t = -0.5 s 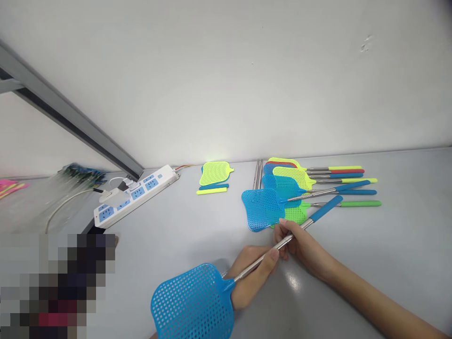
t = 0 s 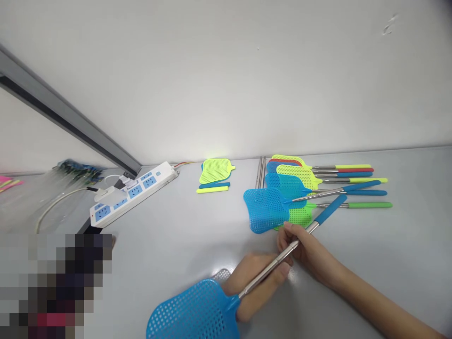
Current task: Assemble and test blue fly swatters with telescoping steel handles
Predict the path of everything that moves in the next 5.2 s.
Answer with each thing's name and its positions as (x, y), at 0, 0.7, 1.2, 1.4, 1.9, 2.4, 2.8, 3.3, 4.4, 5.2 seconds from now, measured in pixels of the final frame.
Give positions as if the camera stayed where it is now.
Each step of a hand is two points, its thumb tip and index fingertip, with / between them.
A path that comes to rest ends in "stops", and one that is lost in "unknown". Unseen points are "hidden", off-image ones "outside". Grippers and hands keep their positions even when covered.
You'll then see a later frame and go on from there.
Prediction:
blue fly swatter with steel handle: (241, 296) (223, 251) (226, 255) (224, 255) (221, 250) (221, 250) (222, 249) stops
left hand: (288, 266)/(287, 294) (239, 227)/(248, 259) (239, 228)/(247, 264) (237, 228)/(245, 263) (234, 225)/(244, 259) (240, 225)/(246, 257) (244, 225)/(252, 253) (246, 224)/(255, 251) (253, 227)/(259, 252) (255, 229)/(259, 260)
right hand: (284, 224)/(289, 253) (285, 225)/(305, 254) (290, 220)/(311, 247) (288, 220)/(304, 250) (295, 212)/(304, 242) (293, 213)/(300, 241) stops

